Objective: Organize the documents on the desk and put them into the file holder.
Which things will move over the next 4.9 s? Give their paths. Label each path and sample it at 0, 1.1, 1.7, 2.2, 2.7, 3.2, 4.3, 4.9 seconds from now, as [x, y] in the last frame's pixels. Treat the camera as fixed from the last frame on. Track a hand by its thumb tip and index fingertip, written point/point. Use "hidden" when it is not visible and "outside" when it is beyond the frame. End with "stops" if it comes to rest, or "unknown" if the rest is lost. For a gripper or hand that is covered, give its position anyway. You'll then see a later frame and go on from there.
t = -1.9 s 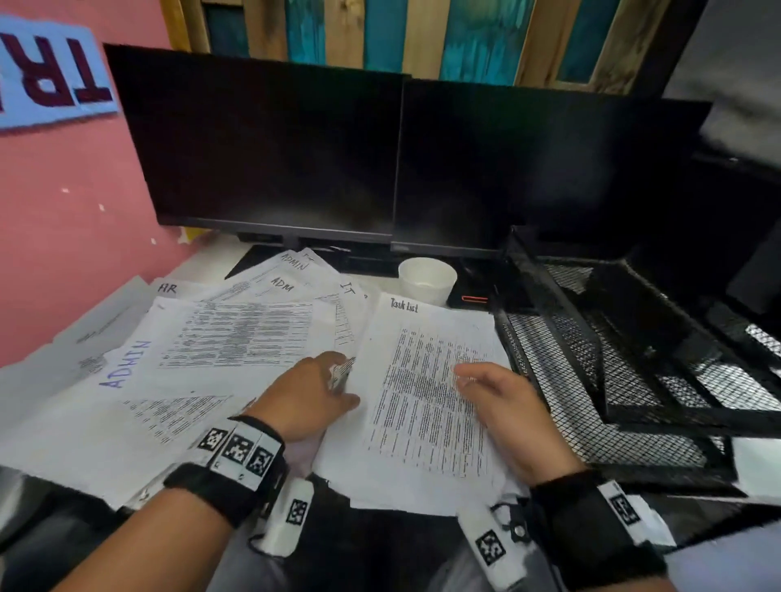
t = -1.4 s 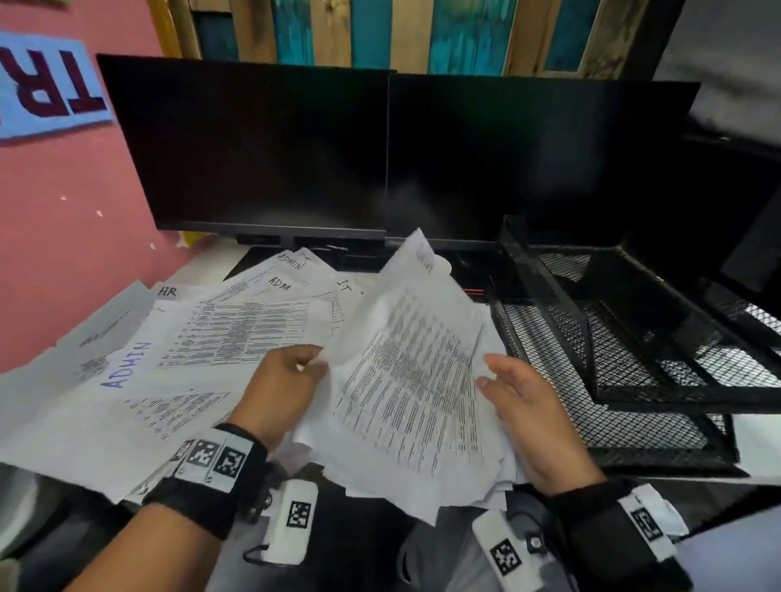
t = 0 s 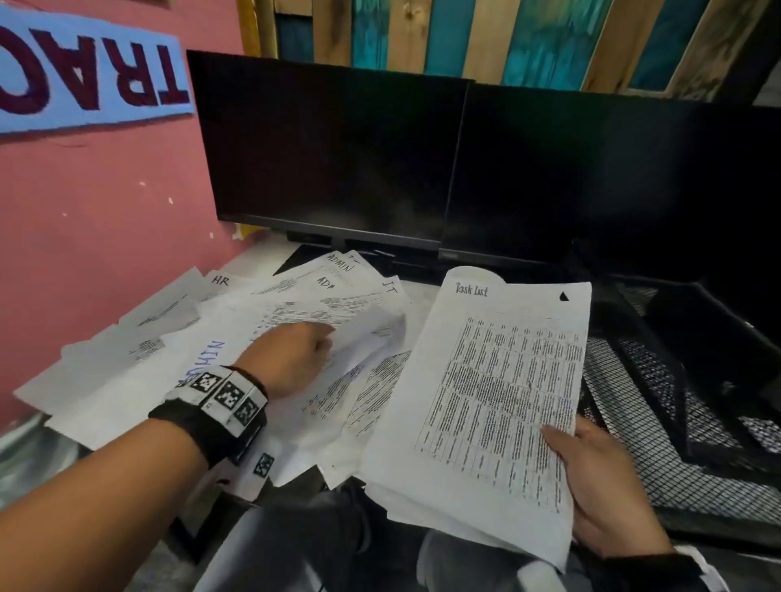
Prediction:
stack of printed papers: [486, 409] [483, 424] [489, 430] [488, 408] [487, 410] [482, 398] [491, 423] [488, 423]
sheet labeled ADMIN in blue: [299, 348] [479, 412] [489, 418] [494, 420] hidden hidden hidden hidden
sheet labeled Admin in black: hidden [245, 363] [264, 353] [425, 337] [460, 379] [459, 385] [484, 428] [484, 427]
left hand: [328, 335]/[318, 359] [366, 392]/[365, 340] [333, 363]/[333, 369] [471, 350]/[482, 345] [467, 374]/[478, 366] [391, 362]/[383, 370] [360, 384]/[358, 344] [386, 368]/[368, 338]
right hand: [544, 432]/[527, 414] [541, 439]/[527, 418] [549, 449]/[534, 427] [520, 419]/[504, 389] [505, 419]/[507, 401] [521, 414]/[520, 388] [547, 429]/[540, 407] [543, 431]/[536, 408]

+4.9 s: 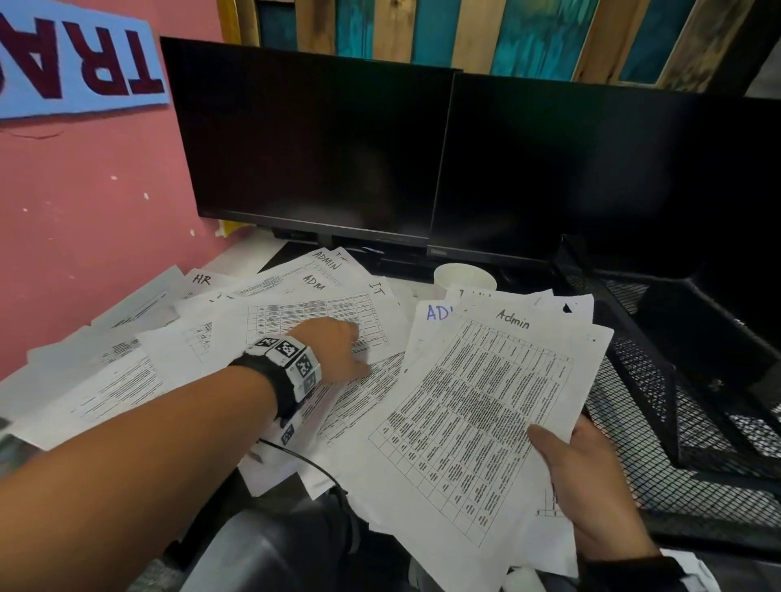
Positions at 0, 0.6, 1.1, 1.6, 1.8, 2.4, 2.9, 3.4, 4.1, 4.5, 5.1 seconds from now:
stack of printed papers: [476, 425] [477, 423] [480, 391] [479, 395] [480, 403] [484, 411] [488, 380] [481, 345] [487, 296] [482, 297] [432, 335]
sheet labeled IT: [311, 323] [361, 313] [437, 339] [469, 374] [474, 388] [480, 403] hidden hidden hidden hidden hidden
unlabeled printed sheet: hidden hidden [293, 344] [293, 344] [293, 344] [316, 334] [465, 383] [474, 373] [495, 297] [488, 303] [449, 292]
left hand: [372, 369]/[353, 337] [351, 314]/[344, 324] [504, 374]/[500, 389] [440, 375]/[458, 367] [363, 358]/[357, 336] [340, 351]/[332, 344] [496, 427]/[511, 416] [420, 328]/[406, 285] [413, 275]/[407, 219] [400, 231]/[412, 214] [356, 324]/[349, 314]
right hand: [532, 432]/[525, 408] [538, 431]/[529, 410] [522, 381]/[502, 368] [515, 418]/[505, 388] [532, 432]/[515, 409] [543, 444]/[523, 417] [520, 374]/[506, 361] [552, 351]/[532, 321] [560, 311]/[591, 273] [539, 327]/[558, 291] [522, 347]/[509, 345]

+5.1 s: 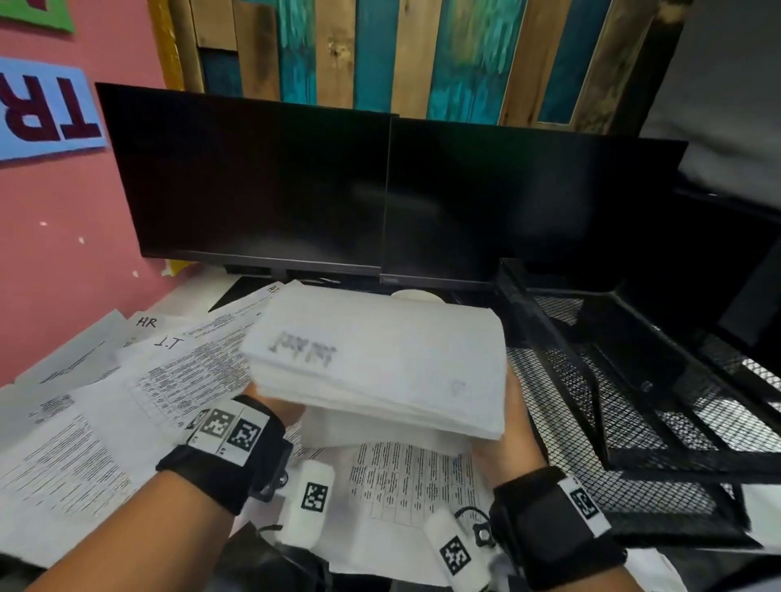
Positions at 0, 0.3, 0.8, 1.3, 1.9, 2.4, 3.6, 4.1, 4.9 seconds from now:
stack of printed papers: [384, 364] [381, 320] [444, 313] [669, 362] [625, 344] [627, 361] stops
unlabeled printed sheet: [390, 325] [381, 321] [440, 314] [670, 362] [625, 344] [627, 361] stops
stack of printed papers: [397, 494] [397, 494] [397, 494] [397, 494] [397, 494] [397, 494] [397, 494] [403, 458] [413, 442]
sheet labeled HR: hidden hidden hidden [312, 397] [312, 397] [312, 397] [312, 397] [304, 389] [336, 340]
left hand: [308, 359]/[302, 349] [328, 327]/[341, 321] [330, 362]/[337, 372] [308, 482]/[305, 469] [316, 470]/[318, 444] [319, 470]/[314, 463] [323, 488]/[315, 451] [282, 443]/[287, 458] [298, 356]/[300, 370]
right hand: [468, 368]/[456, 367] [440, 392]/[444, 371] [513, 370]/[501, 346] [755, 423]/[767, 425] [712, 387]/[713, 381] [615, 398]/[597, 394] [451, 418]/[466, 400] [461, 433]/[462, 415] [485, 445]/[474, 411]

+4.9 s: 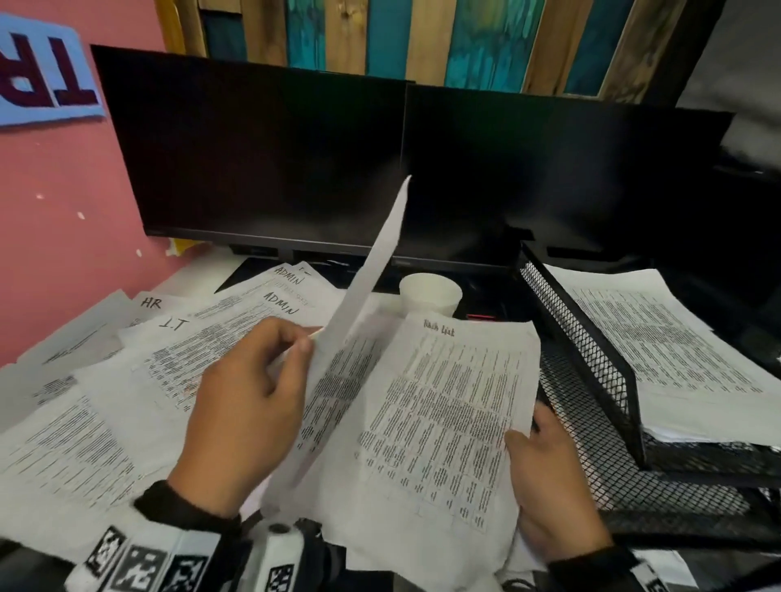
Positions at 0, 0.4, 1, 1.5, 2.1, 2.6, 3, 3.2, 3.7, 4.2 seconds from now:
stack of printed papers: [437, 439] [458, 422] [488, 434] [475, 445] [460, 437] [476, 417] [479, 447] [468, 452] [451, 459] [480, 439]
sheet labeled HR: [348, 323] [421, 391] [487, 427] [473, 440] [457, 436] hidden hidden hidden hidden hidden
sheet labeled Task list in red: hidden [298, 393] [298, 393] [307, 393] [369, 342] [486, 412] [483, 447] [472, 452] [451, 458] hidden
sheet labeled IT: hidden hidden hidden hidden hidden [309, 424] [309, 424] [308, 422] [375, 394] [486, 418]
left hand: [307, 341]/[309, 356] [474, 476]/[473, 456] [380, 468]/[374, 409] [370, 431]/[341, 434] [375, 378]/[374, 382] [487, 474]/[481, 471] [338, 444]/[331, 395] [317, 434]/[317, 387] [361, 385]/[372, 387] [456, 460]/[490, 440]
right hand: [503, 437]/[492, 402] [513, 399]/[493, 391] [539, 428]/[530, 418] [528, 442]/[518, 422] [513, 427]/[498, 401] [496, 422]/[485, 391] [535, 438]/[520, 408] [526, 439]/[512, 409] [503, 436]/[492, 406] [514, 429]/[504, 405]

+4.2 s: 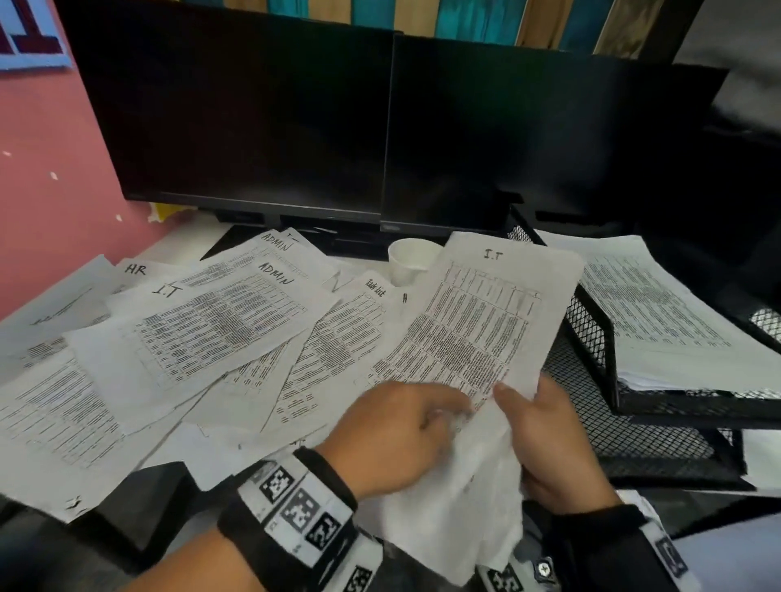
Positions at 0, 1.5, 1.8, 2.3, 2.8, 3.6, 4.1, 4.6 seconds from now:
stack of printed papers: [464, 391] [466, 400] [465, 399] [461, 400] [461, 387] [467, 264] [481, 269] [447, 283]
sheet labeled IT: [464, 354] [477, 379] [477, 379] [471, 380] [463, 362] hidden hidden hidden
sheet labeled Task List in black: [330, 360] [351, 342] [350, 340] [337, 348] [362, 274] [468, 264] hidden hidden
left hand: [440, 410]/[473, 392] [312, 426]/[347, 372] [316, 410]/[339, 383] [299, 371]/[284, 385] [352, 316]/[350, 320] [352, 269]/[356, 240] [366, 279]/[372, 222] [347, 297]/[364, 261]
right hand: [498, 383]/[488, 361] [527, 396]/[514, 376] [528, 395]/[514, 376] [526, 397]/[513, 380] [511, 385]/[500, 361] [496, 320]/[497, 344] unknown

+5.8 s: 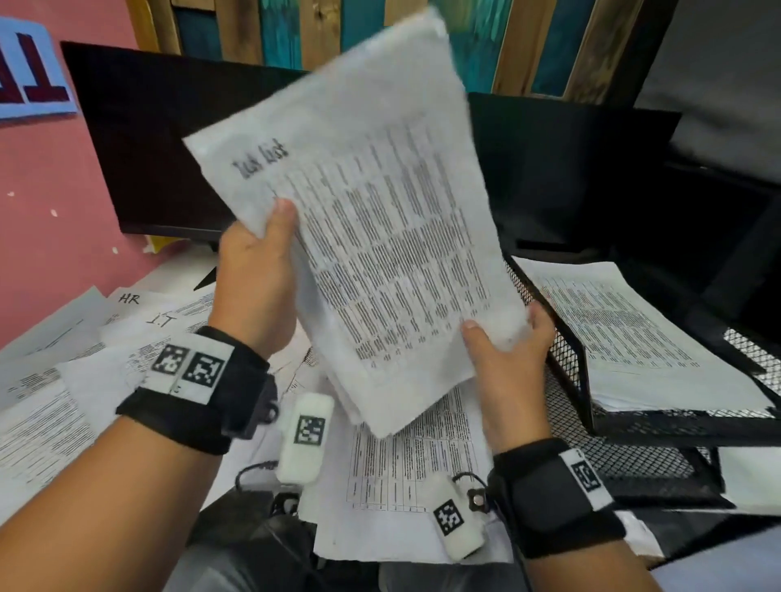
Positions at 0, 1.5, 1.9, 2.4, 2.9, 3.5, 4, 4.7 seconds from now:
stack of printed papers: [372, 238] [651, 307] [620, 323] stops
sheet labeled Task List in black: [372, 238] [651, 307] [620, 323] stops
hole-punched TASKLIST sheet: [409, 464] [409, 464] [409, 464] [409, 464] [393, 434] [396, 404] [382, 408] [369, 452]
sheet labeled ADMIN in black capitals: [185, 364] [185, 364] [185, 364] [185, 364] [185, 364] [190, 352] [200, 347] [359, 374]
left hand: [286, 202]/[302, 187] [388, 408]/[383, 408] [391, 404]/[385, 403] [358, 386]/[356, 389] [360, 401]/[363, 400] [271, 382]/[271, 363] [236, 376]/[239, 376] [425, 409]/[421, 410]
right hand: [464, 324]/[531, 295] [661, 358]/[652, 343] [693, 295]/[774, 248] [443, 393]/[448, 370] [454, 396]/[471, 370] [502, 366]/[498, 363] [480, 389]/[478, 383] [459, 363]/[429, 372]

